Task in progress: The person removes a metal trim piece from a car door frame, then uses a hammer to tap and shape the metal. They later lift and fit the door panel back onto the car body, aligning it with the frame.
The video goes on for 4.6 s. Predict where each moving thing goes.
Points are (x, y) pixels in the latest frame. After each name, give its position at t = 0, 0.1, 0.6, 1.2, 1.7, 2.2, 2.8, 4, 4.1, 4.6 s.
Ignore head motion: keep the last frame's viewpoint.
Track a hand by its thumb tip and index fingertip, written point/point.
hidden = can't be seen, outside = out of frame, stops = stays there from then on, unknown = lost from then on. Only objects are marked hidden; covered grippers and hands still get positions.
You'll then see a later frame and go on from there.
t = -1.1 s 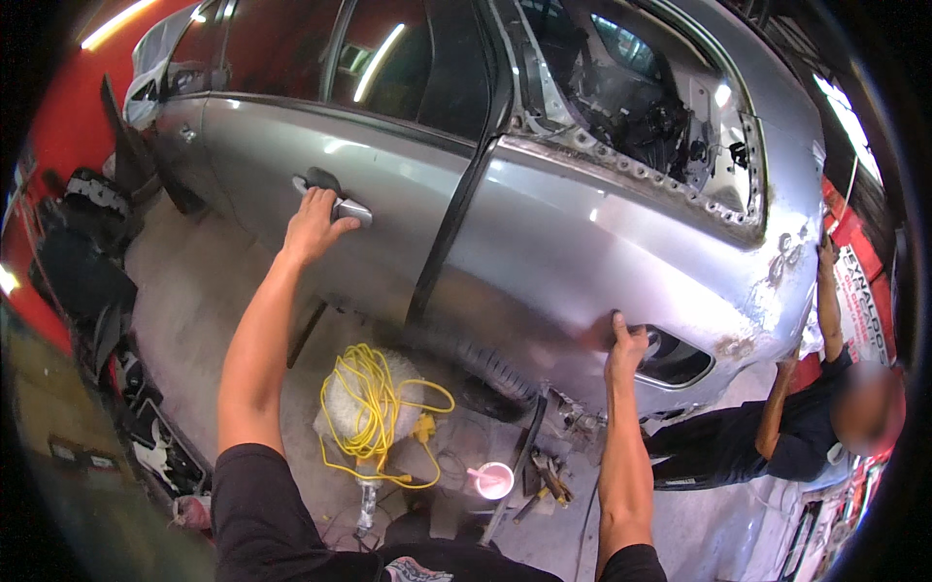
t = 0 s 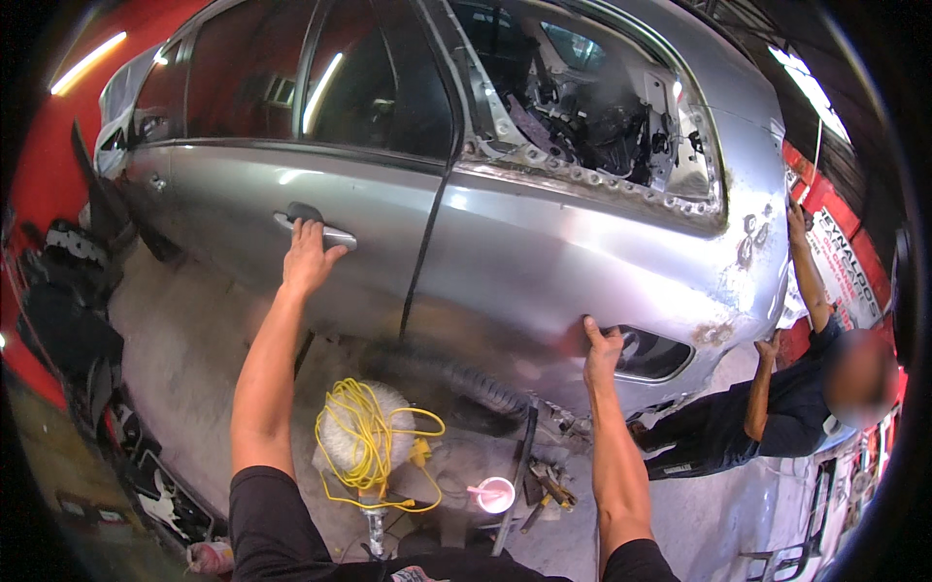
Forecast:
left hand: (340, 247)/(319, 225) (336, 246)/(314, 225) (508, 368)/(506, 382) (509, 368)/(509, 375) (505, 367)/(499, 373) stops
right hand: (589, 317)/(593, 309) (583, 315)/(588, 309) (581, 318)/(586, 311) (587, 332)/(597, 341) (583, 172)/(576, 147) (555, 172)/(542, 148) stops

